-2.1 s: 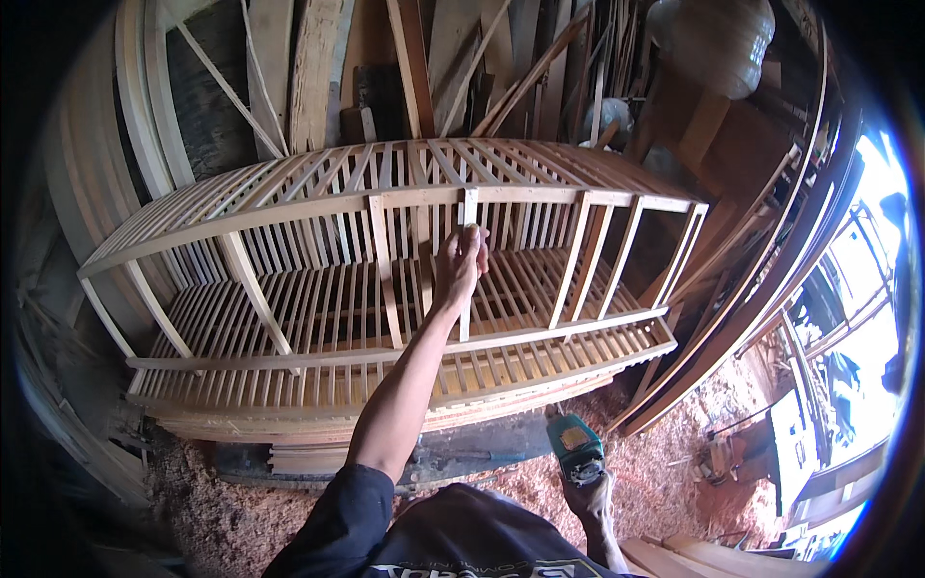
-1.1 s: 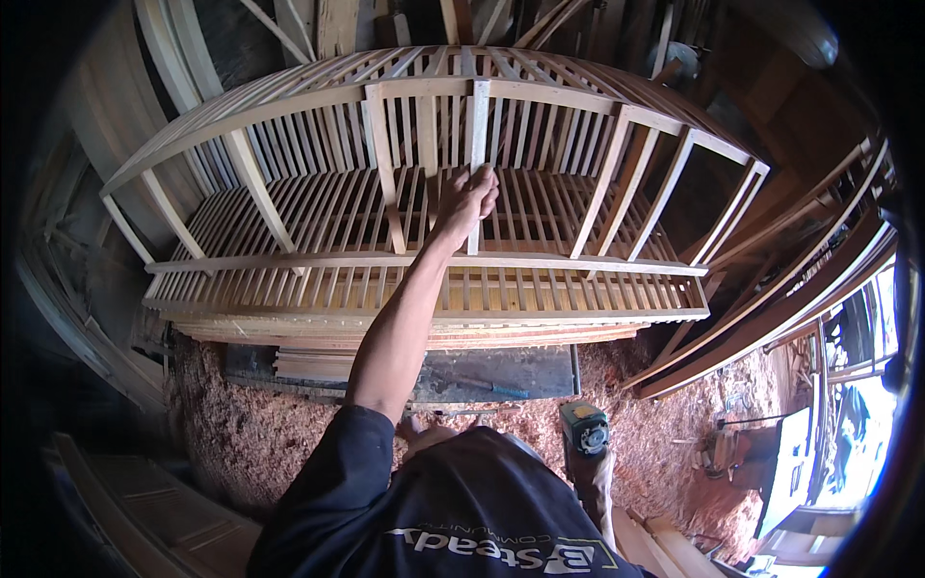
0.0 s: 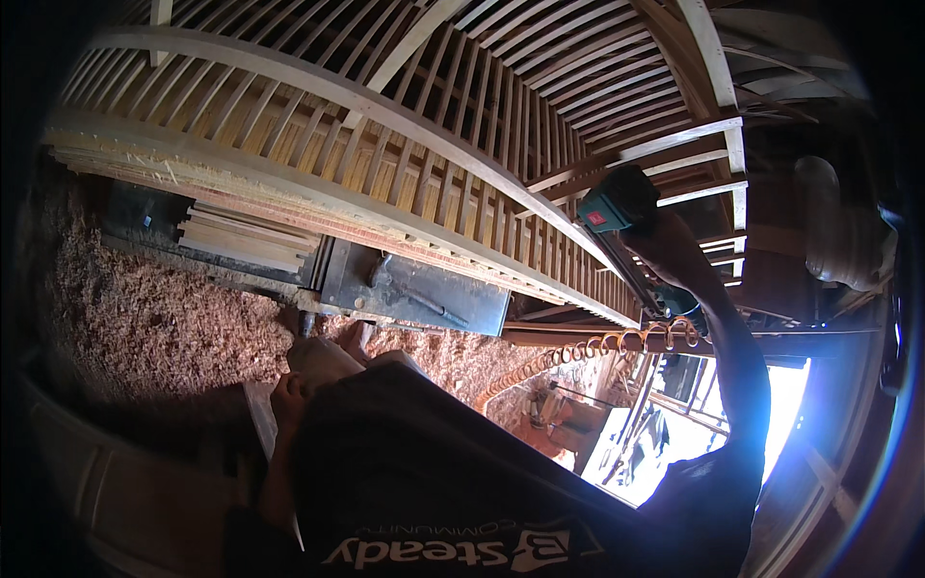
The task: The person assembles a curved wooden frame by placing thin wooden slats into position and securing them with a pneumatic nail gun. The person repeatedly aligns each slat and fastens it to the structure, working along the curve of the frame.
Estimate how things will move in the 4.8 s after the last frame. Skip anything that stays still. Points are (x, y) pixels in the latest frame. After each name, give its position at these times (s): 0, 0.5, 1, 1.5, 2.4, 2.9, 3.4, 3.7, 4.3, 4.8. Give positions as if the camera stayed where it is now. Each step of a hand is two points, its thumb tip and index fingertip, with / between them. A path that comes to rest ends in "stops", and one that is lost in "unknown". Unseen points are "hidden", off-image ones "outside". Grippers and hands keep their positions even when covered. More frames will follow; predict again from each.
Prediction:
teal pneumatic nail gun: (624, 214) (619, 222) (619, 224) (613, 221) (619, 220) (619, 220) (622, 217) (621, 218) (662, 335) (588, 392)
pale whitish wooden slat: (636, 152) (636, 152) (636, 152) (636, 152) (636, 152) (636, 152) (636, 152) (636, 152) (636, 152) (647, 176)
left hand: (296, 379)/(298, 375) (292, 376)/(295, 374) (287, 377)/(290, 373) (287, 376)/(289, 373) (290, 377)/(293, 372) (290, 377)/(292, 374) (292, 379)/(294, 374) (292, 380)/(294, 374) (330, 314)/(335, 303) (555, 220)/(544, 185)
right hand: (627, 237)/(637, 249) (619, 241)/(628, 248) (617, 244)/(627, 258) (609, 237)/(623, 248) (616, 240)/(630, 246) (618, 237)/(630, 239) (619, 239)/(631, 248) (620, 238)/(631, 255) (651, 341)/(652, 348) (579, 394)/(580, 396)

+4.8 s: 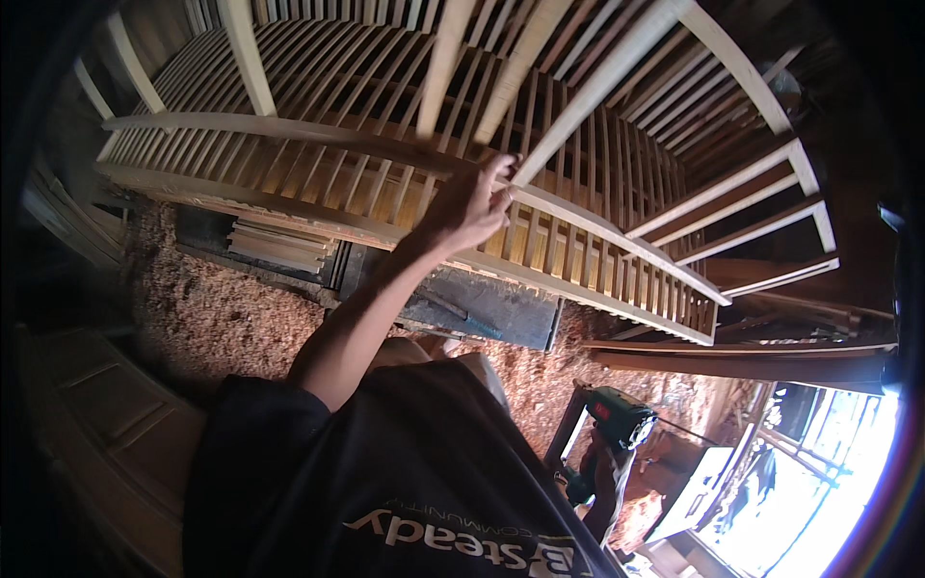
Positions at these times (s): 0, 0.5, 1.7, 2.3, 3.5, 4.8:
teal pneumatic nail gun: (610, 426) (628, 392) (563, 339) (423, 220) (421, 195) (425, 195)
pale whitish wooden slat: (596, 90) (555, 81) (630, 114) stops
left hand: (521, 190)/(512, 153) (505, 179)/(499, 165) (451, 323)/(465, 304) (406, 242)/(425, 206) (368, 160)/(395, 177) (373, 164)/(397, 177)
right hand: (595, 427)/(599, 429) (613, 400)/(619, 393) (515, 365)/(548, 351) (379, 278)/(452, 256) (367, 241)/(461, 215) (389, 249)/(467, 234)

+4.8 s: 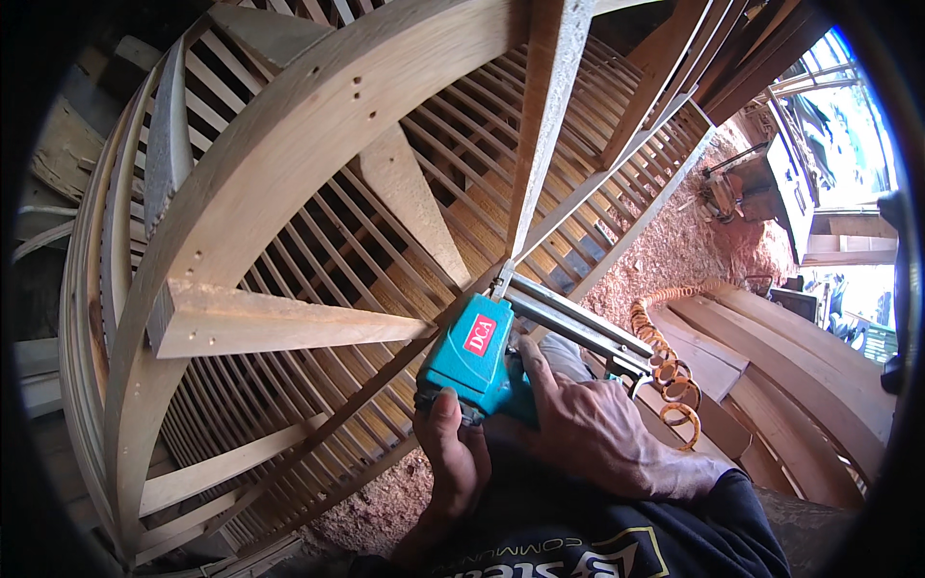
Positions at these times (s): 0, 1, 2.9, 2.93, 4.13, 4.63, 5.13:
teal pneumatic nail gun: (484, 361) (680, 388) (682, 296) (682, 296) (674, 282) stops
pale whitish wooden slat: (549, 116) (549, 116) (468, 191) (466, 190) (428, 193) (537, 186) (535, 188)
left hand: (437, 402)/(440, 361) (526, 356)/(518, 336) (486, 234)/(465, 245) (485, 235)/(463, 246) (475, 245)/(459, 252) (427, 208)/(477, 220) (468, 177)/(482, 196)
right hand: (521, 425)/(539, 347) (665, 425)/(664, 418) (685, 320)/(684, 311) (685, 320)/(684, 311) (680, 309)/(677, 298) stops

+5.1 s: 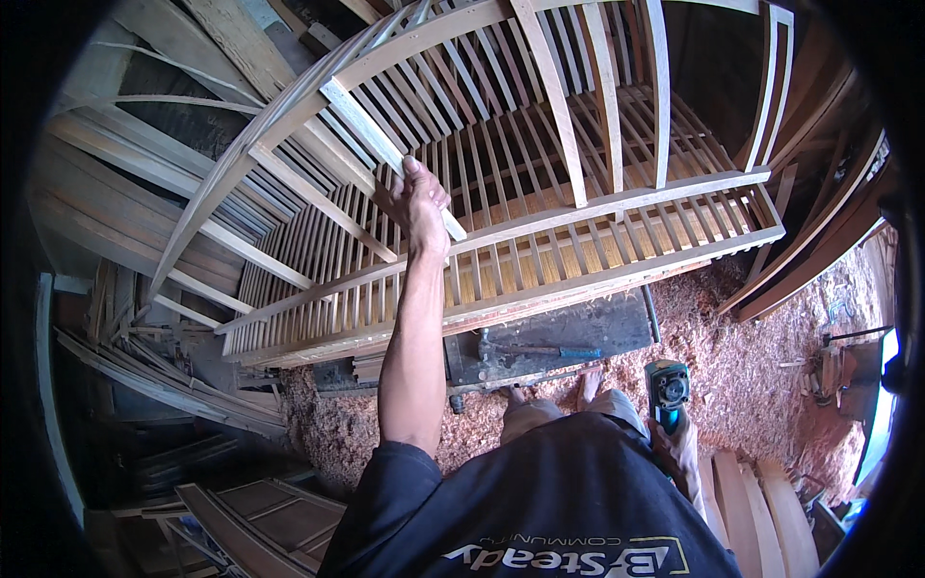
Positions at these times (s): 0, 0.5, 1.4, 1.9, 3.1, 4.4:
teal pneumatic nail gun: (668, 392) (594, 348) (394, 297) (403, 276) (397, 274) (561, 450)
left hand: (411, 159)/(424, 175) (485, 337)/(493, 339) (394, 325)/(425, 302) (410, 300)/(442, 283) (401, 295)/(433, 280) (404, 299)/(418, 278)
right hand: (655, 424)/(666, 409) (585, 409)/(606, 389) (391, 347)/(410, 315) (403, 329)/(429, 288) (401, 326)/(425, 295) (528, 474)/(553, 470)

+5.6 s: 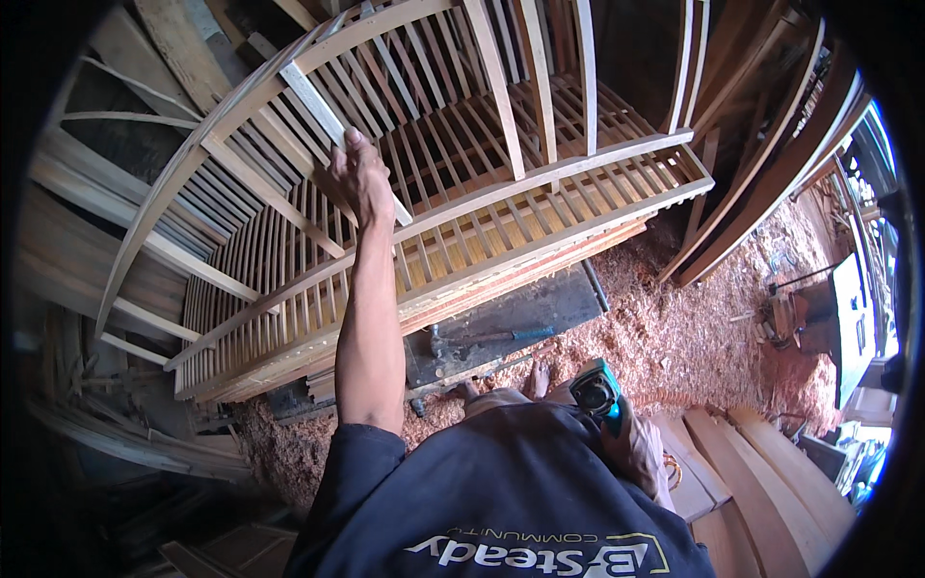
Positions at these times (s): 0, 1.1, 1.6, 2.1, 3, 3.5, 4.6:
teal pneumatic nail gun: (597, 394) (584, 386) (572, 310) (573, 306) (610, 329) (731, 234) (705, 163)
left hand: (349, 130)/(365, 145) (375, 443)/(374, 434) (423, 322)/(423, 303) (477, 52)/(495, 88) (494, 64)/(508, 91) (498, 63)/(517, 96) (538, 104)/(558, 98)
right hand: (603, 426)/(620, 394) (596, 413)/(603, 389) (572, 332)/(579, 307) (582, 322)/(573, 298) (609, 352)/(613, 348) (689, 280)/(691, 259) (673, 218)/(666, 188)

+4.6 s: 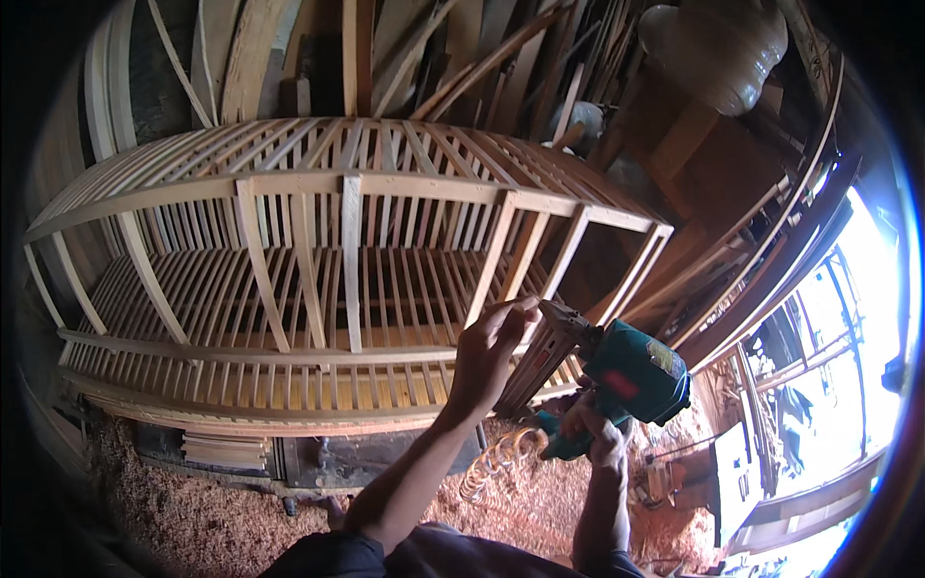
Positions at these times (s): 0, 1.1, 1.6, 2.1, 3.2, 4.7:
teal pneumatic nail gun: (619, 376) (631, 418) (593, 297) (571, 271) (627, 474) (598, 499)
left hand: (520, 313)/(530, 307) (458, 456)/(457, 427) (394, 486)/(391, 477) (348, 502)/(346, 496) (473, 268)/(465, 257) (476, 532)/(468, 510)
right hand: (583, 412)/(582, 388) (609, 445)/(598, 421) (559, 337)/(557, 343) (543, 310)/(542, 322) (582, 488)/(589, 487) (587, 512)/(580, 523)

